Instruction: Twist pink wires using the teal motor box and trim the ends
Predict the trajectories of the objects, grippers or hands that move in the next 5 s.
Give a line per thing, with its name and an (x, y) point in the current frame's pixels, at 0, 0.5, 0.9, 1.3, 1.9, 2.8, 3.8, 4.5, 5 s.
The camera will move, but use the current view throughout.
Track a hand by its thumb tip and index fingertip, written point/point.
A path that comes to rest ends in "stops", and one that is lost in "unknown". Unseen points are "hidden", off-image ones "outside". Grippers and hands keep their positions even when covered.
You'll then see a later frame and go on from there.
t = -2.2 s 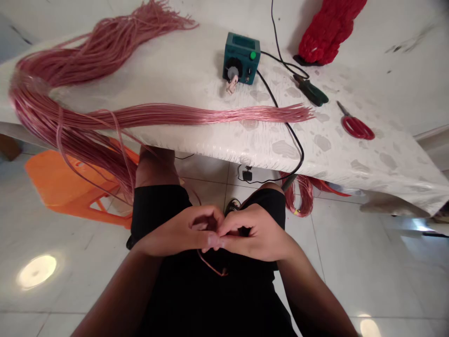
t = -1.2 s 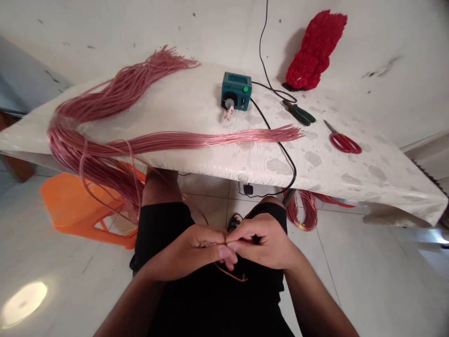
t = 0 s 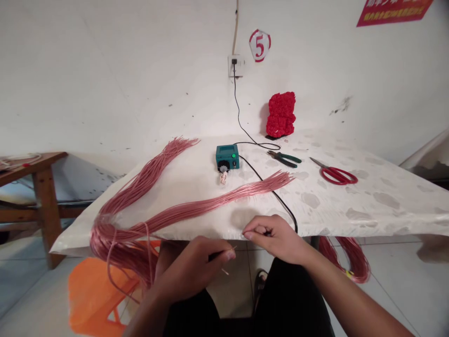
single pink wire: (224, 268) (221, 191) (221, 186) (222, 188) (224, 188) (223, 188) (223, 187) (223, 189) (231, 191)
left hand: (233, 252)/(229, 270) (220, 193)/(222, 201) (218, 187)/(219, 192) (220, 189)/(221, 195) (223, 189)/(223, 195) (222, 189)/(224, 194) (222, 188)/(225, 193) (223, 190)/(225, 195) (228, 192)/(233, 192)
right hand: (244, 235)/(246, 240) (229, 168)/(231, 175) (221, 171)/(232, 183) (215, 169)/(229, 180) (219, 173)/(228, 179) (219, 171)/(228, 180) (239, 163)/(233, 158) stops

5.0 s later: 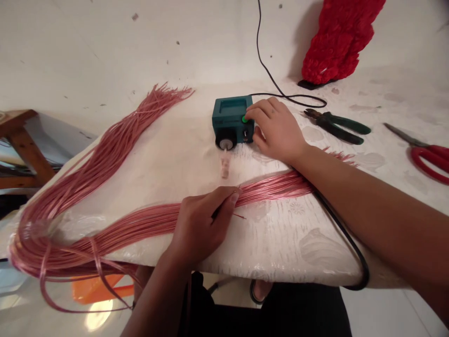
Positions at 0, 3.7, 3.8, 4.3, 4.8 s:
single pink wire: (236, 194) (224, 207) (225, 213) (226, 236) (234, 246)
left hand: (231, 197)/(240, 195) (222, 200)/(230, 210) (220, 210)/(230, 219) (225, 243)/(233, 255) (226, 244)/(231, 264)

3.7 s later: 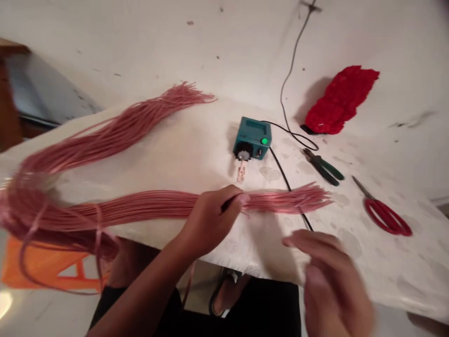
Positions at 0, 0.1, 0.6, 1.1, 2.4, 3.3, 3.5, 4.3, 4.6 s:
single pink wire: (244, 204) (246, 208) (244, 227) (248, 236) (256, 241) (260, 251) stops
left hand: (245, 198)/(247, 208) (244, 205)/(247, 215) (242, 232)/(247, 243) (242, 233)/(243, 250) (250, 248)/(256, 238) (254, 245)/(271, 234) (254, 248)/(272, 240) (253, 244)/(260, 241) (252, 244)/(258, 246)

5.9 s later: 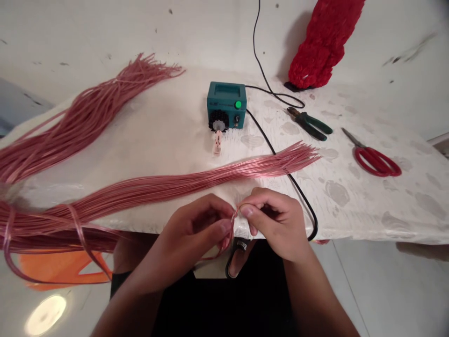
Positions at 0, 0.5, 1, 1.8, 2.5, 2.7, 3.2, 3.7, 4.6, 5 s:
single pink wire: (234, 218) (223, 213) (221, 219) outside hidden outside outside outside hidden outside
left hand: (233, 221)/(235, 217) (223, 218)/(221, 217) (218, 225)/(215, 223) (224, 283)/(221, 283) outside outside outside outside outside outside
right hand: (240, 208)/(239, 213) (239, 205)/(236, 209) (220, 234)/(225, 234) outside outside outside outside outside outside outside

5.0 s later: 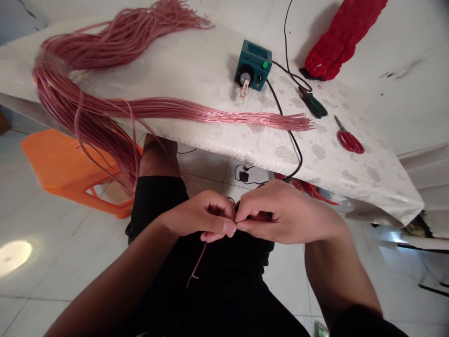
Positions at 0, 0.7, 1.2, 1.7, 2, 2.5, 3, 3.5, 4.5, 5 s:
single pink wire: (204, 249) (211, 243) (205, 243) (232, 207) (237, 184) (235, 124) (240, 103) (237, 102) (237, 103) (242, 97)
left hand: (239, 230)/(229, 234) (238, 215)/(235, 226) (234, 209)/(236, 220) (235, 209)/(225, 221) (232, 190)/(227, 204) (237, 121)/(235, 131) (238, 103)/(237, 110) (233, 104)/(234, 109) (234, 104)/(233, 111) (243, 101)/(241, 108)
right hand: (243, 225)/(248, 232) (249, 213)/(252, 220) (250, 194)/(243, 193) (238, 211)/(248, 214) (247, 169)/(258, 179) (252, 90)/(242, 84) (243, 90)/(236, 83) (246, 88)/(237, 83) (243, 89)/(235, 81) (243, 87)/(236, 87)

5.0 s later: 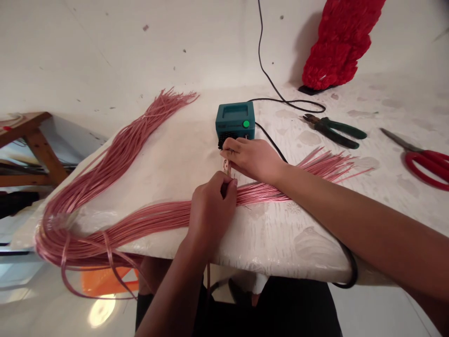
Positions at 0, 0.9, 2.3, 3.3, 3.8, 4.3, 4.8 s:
single pink wire: (229, 178) (227, 180) (226, 177) (226, 178) (226, 180) (224, 186) (224, 188)
left hand: (232, 182)/(232, 191) (226, 182)/(228, 191) (225, 180)/(226, 191) (225, 182)/(227, 188) (225, 183)/(226, 191) (222, 189)/(223, 198) (221, 191)/(223, 198)
right hand: (231, 157)/(224, 156) (231, 156)/(225, 156) (254, 141)/(243, 123) (253, 142)/(244, 126) (255, 141)/(245, 128) (254, 140)/(245, 128) (241, 151)/(230, 143)

